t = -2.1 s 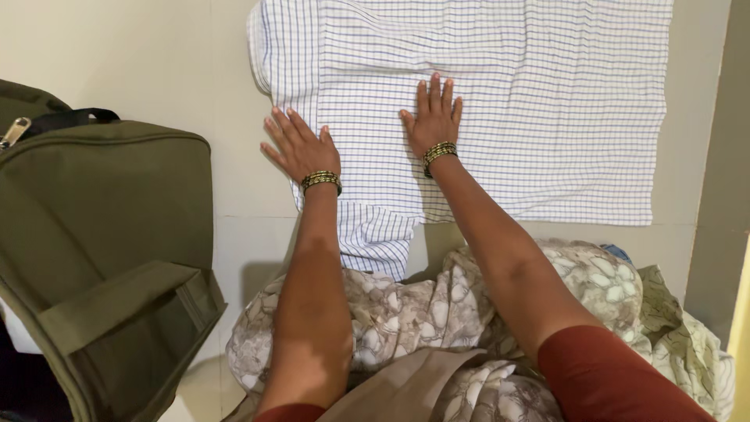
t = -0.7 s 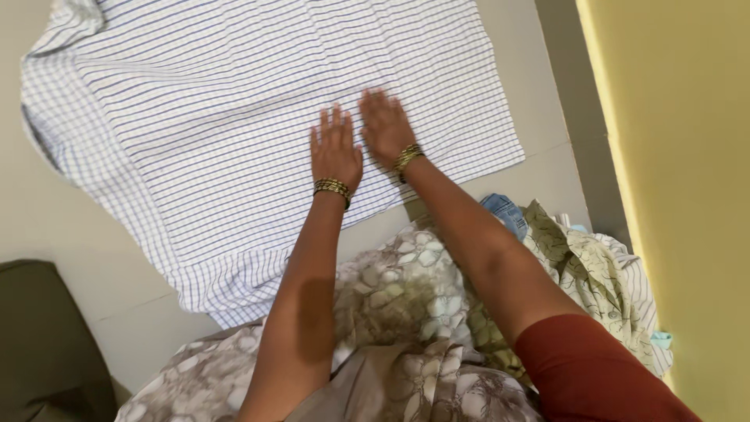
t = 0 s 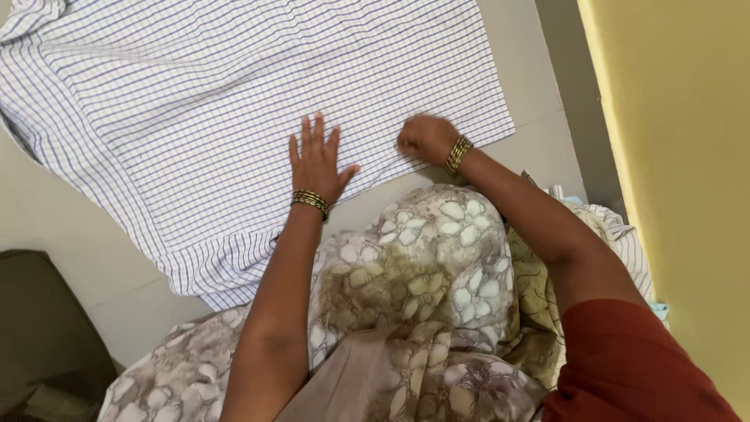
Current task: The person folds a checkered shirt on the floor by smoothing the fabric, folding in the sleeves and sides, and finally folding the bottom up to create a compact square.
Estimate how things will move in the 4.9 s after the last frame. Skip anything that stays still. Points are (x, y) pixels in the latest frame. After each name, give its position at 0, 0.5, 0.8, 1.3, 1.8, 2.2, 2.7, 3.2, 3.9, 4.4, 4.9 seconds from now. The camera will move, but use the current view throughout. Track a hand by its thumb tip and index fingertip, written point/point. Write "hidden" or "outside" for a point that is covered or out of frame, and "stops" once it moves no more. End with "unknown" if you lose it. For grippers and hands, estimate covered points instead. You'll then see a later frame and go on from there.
left hand: (358, 166)/(331, 127) (382, 174)/(359, 136) (386, 176)/(361, 142) (381, 146)/(353, 116) (338, 119)/(303, 98) (357, 110)/(326, 85) (358, 91)/(326, 63) (337, 97)/(302, 71) (367, 149)/(344, 119) (377, 164)/(352, 133) (324, 175)/(292, 149)
right hand: (405, 147)/(406, 145) (393, 175)/(379, 158) (403, 157)/(401, 124) (407, 123)/(416, 84) (423, 91)/(444, 53) (364, 107)/(364, 68) (340, 95)/(338, 57) (426, 59)/(450, 22) (424, 126)/(438, 92) (413, 152)/(410, 118) (430, 147)/(431, 113)

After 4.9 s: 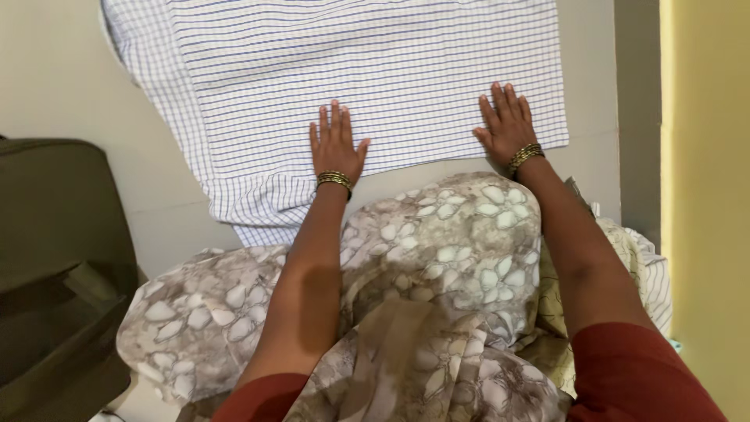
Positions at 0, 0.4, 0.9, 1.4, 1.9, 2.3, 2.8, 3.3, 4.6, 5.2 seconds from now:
white and blue checkered shirt: (352, 64) (352, 64) (352, 64) (352, 64) (352, 64) (352, 64) (352, 64) (352, 64) (361, 88) (363, 86)
left hand: (368, 138)/(343, 108) (298, 144)/(268, 120) (282, 147)/(256, 121) (244, 120)/(218, 97) (255, 114)/(228, 86) (252, 106)/(215, 89) (271, 113)/(238, 88) (293, 138)/(261, 112) (308, 208)/(309, 197) (292, 202)/(303, 189)
right hand: (475, 130)/(484, 97) (460, 129)/(470, 102) (300, 164)/(293, 134) (305, 126)/(304, 105) (234, 118)/(233, 87) (296, 84)/(312, 55) (315, 87)/(324, 53) (377, 127)/(386, 95) (536, 155)/(562, 157) (563, 134)/(568, 129)

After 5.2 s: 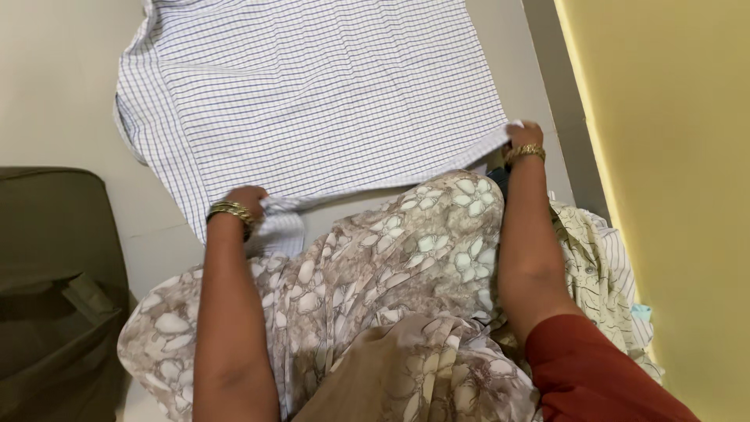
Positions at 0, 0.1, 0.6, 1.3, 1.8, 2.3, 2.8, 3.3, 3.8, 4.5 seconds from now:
white and blue checkered shirt: (314, 94) (311, 84) (312, 40) (289, 26) stops
left hand: (259, 214)/(269, 201) (245, 190)/(251, 179) (222, 110)/(225, 103) (389, 121)/(382, 98) (380, 114)/(359, 92) (385, 108)/(365, 80) (388, 99)/(376, 68) (389, 97)/(366, 65) (402, 124)/(388, 93) (403, 115)/(385, 88)
right hand: (508, 126)/(512, 122) (507, 106)/(511, 99) (493, 69)/(496, 61) (393, 119)/(389, 100) (439, 89)/(461, 65) (398, 96)/(403, 66) (383, 84)/(382, 60) (434, 50)/(457, 19) (411, 112)/(419, 80) (413, 98)/(420, 69)

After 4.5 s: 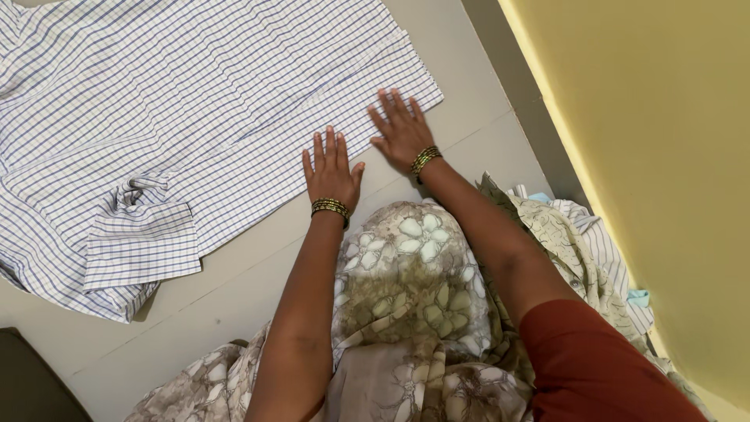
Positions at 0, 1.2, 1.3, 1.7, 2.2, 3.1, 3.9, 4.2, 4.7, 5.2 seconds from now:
white and blue checkered shirt: (202, 105) (202, 105) (202, 105) (202, 105) (243, 133) (230, 159) (226, 153) (196, 147) stops
left hand: (361, 161)/(337, 134) (325, 161)/(304, 132) (309, 168)/(290, 140) (266, 192)/(237, 168) (253, 216)/(221, 190) (134, 251)/(115, 249) (119, 256)/(117, 254) (226, 279)/(199, 242) (200, 268)/(154, 243) (213, 279)/(178, 248)
right hand: (369, 139)/(371, 105) (338, 118)/(332, 90) (308, 158)/(298, 135) (296, 170)/(299, 136) (275, 215)/(266, 186) (284, 218)/(273, 188) (291, 211)/(283, 184) (245, 245)/(233, 219) (220, 256)/(215, 216) (217, 257)/(204, 223)

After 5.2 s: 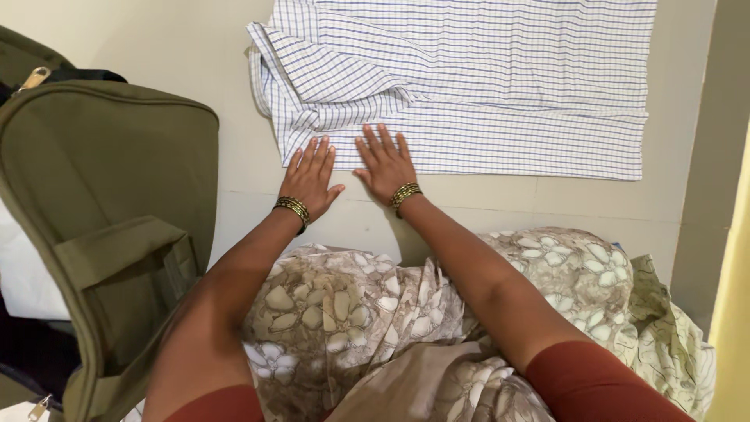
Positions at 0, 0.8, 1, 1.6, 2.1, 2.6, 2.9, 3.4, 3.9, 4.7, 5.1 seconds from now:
white and blue checkered shirt: (463, 70) (463, 70) (463, 70) (463, 70) (463, 70) (463, 70) (463, 70) (463, 70) (463, 70) (432, 74) (425, 68)
left hand: (343, 186)/(331, 148) (404, 161)/(382, 131) (397, 150)/(374, 123) (417, 131)/(399, 100) (462, 142)/(452, 111) (495, 140)/(492, 108) (497, 140)/(491, 109) (475, 150)/(472, 119) (322, 190)/(304, 163) (329, 160)/(318, 147) (345, 175)/(340, 159)
right hand: (355, 171)/(358, 139) (412, 158)/(419, 128) (428, 139)/(439, 115) (454, 132)/(471, 107) (471, 128)/(485, 105) (503, 118)/(517, 97) (543, 105)/(565, 86) (600, 129)/(630, 120) (442, 164)/(449, 150) (352, 139)/(345, 129) (311, 112)/(282, 99)

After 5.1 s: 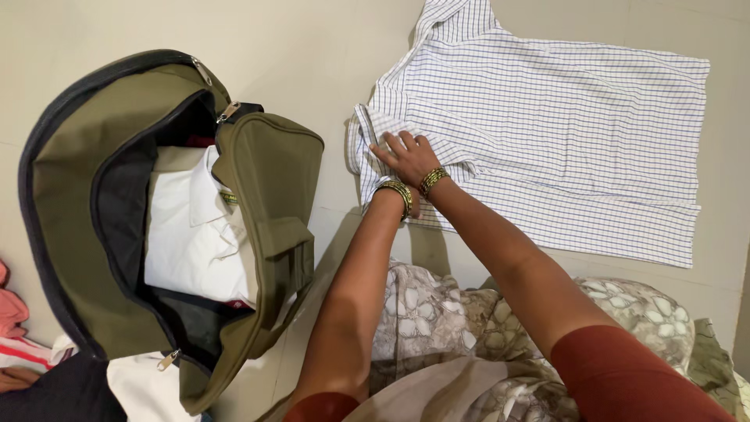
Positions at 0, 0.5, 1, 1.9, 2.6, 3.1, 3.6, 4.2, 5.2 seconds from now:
left hand: (416, 220)/(411, 203) (418, 196)/(409, 177) (384, 138)/(392, 144) (398, 156)/(397, 141) (404, 156)/(402, 131) (376, 159)/(376, 144) (393, 150)/(394, 144) (391, 149)/(387, 144) (405, 165)/(410, 157)
right hand: (393, 159)/(370, 145) (445, 90)/(441, 74) (477, 167)/(472, 158) (464, 176)/(462, 170) (466, 173)/(475, 150) (464, 183)/(465, 161) (469, 179)/(471, 161) (427, 169)/(426, 161) (459, 177)/(459, 161)

